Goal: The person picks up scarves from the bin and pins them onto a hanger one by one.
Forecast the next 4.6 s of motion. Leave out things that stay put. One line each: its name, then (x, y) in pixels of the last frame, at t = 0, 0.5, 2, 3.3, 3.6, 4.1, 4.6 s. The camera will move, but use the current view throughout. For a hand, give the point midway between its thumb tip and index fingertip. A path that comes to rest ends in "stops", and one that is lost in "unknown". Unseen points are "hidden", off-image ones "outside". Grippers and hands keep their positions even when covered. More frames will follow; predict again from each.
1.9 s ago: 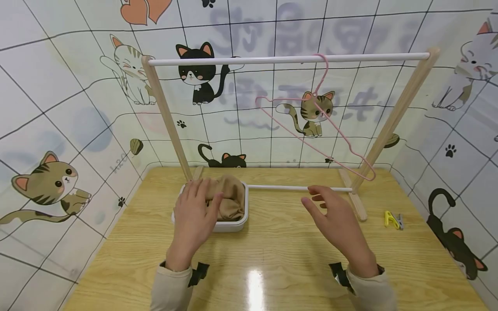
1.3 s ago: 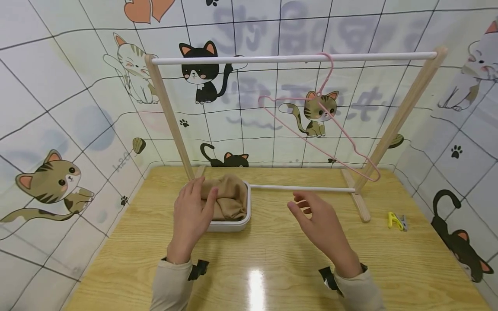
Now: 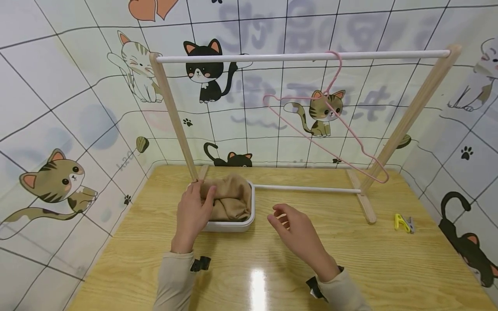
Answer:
left hand: (211, 184) (213, 186) (216, 192) (211, 189) (215, 192) (212, 194) (206, 195)
right hand: (272, 213) (270, 215) (263, 215) (254, 216) stops

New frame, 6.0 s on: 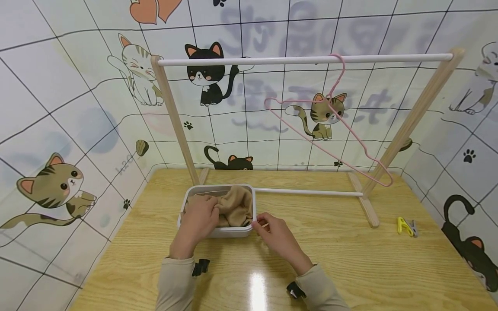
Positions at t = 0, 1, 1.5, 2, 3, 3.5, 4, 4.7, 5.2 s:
left hand: (220, 203) (223, 211) (219, 200) (216, 193) (206, 189) (201, 190) stops
right hand: (255, 223) (255, 223) (255, 224) (254, 226) (254, 226) (254, 227) (259, 222) (270, 211) (289, 201)

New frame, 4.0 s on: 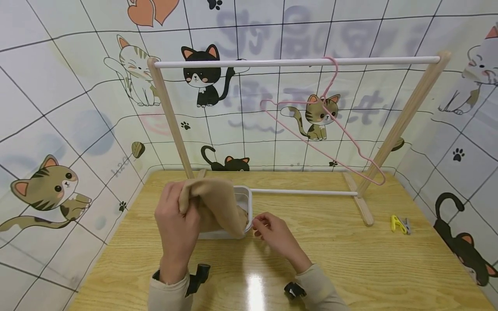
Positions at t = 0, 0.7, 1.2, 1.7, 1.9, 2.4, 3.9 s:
right hand: (256, 222) (267, 210) (285, 199) (305, 191) (310, 189) (330, 183) (399, 178)

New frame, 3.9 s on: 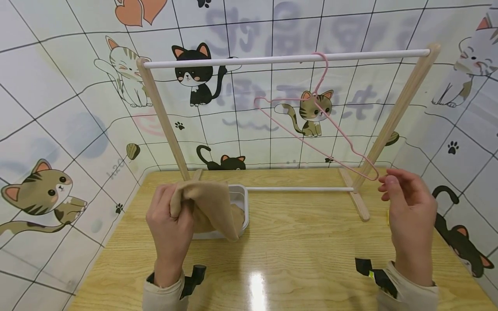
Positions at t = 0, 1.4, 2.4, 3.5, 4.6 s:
right hand: (391, 174) (385, 171) (362, 164) (347, 160) (345, 161)

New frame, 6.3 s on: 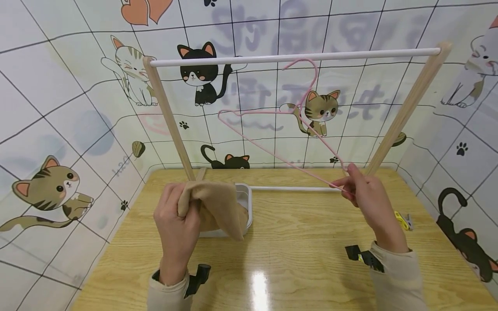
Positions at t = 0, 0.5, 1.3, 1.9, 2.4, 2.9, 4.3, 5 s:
tan scarf: (216, 205) (216, 205) (226, 190) (249, 190) (257, 188) (257, 183) (244, 203) (237, 204)
pink wire hanger: (295, 134) (291, 142) (258, 155) (255, 160) (256, 160) (252, 162) (244, 168) (245, 167)
left hand: (197, 190) (196, 186) (215, 162) (248, 158) (257, 153) (258, 138) (261, 149) (238, 171)
right hand: (345, 177) (343, 184) (318, 191) (316, 195) (315, 197) (307, 203) (305, 208) (315, 209)

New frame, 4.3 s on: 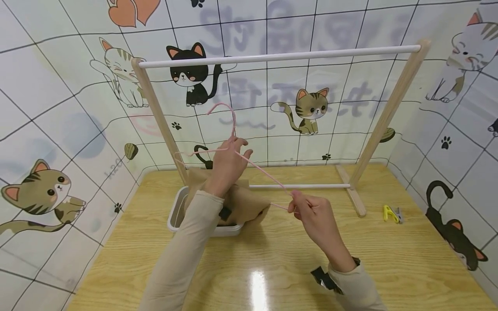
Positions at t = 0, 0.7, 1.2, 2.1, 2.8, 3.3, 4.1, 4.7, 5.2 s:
tan scarf: (236, 201) (229, 202) (226, 200) (229, 198) (234, 197) (243, 193) (259, 185) (278, 180) (288, 189)
pink wire hanger: (235, 167) (236, 166) (236, 164) (242, 161) (250, 159) (263, 156) (290, 146) (317, 137) (331, 146)
left hand: (253, 147) (230, 170) (203, 179) (182, 197) stops
right hand: (295, 204) (305, 205) (305, 204) (311, 202) (320, 198) (332, 194) (365, 190) (399, 190) (424, 195)

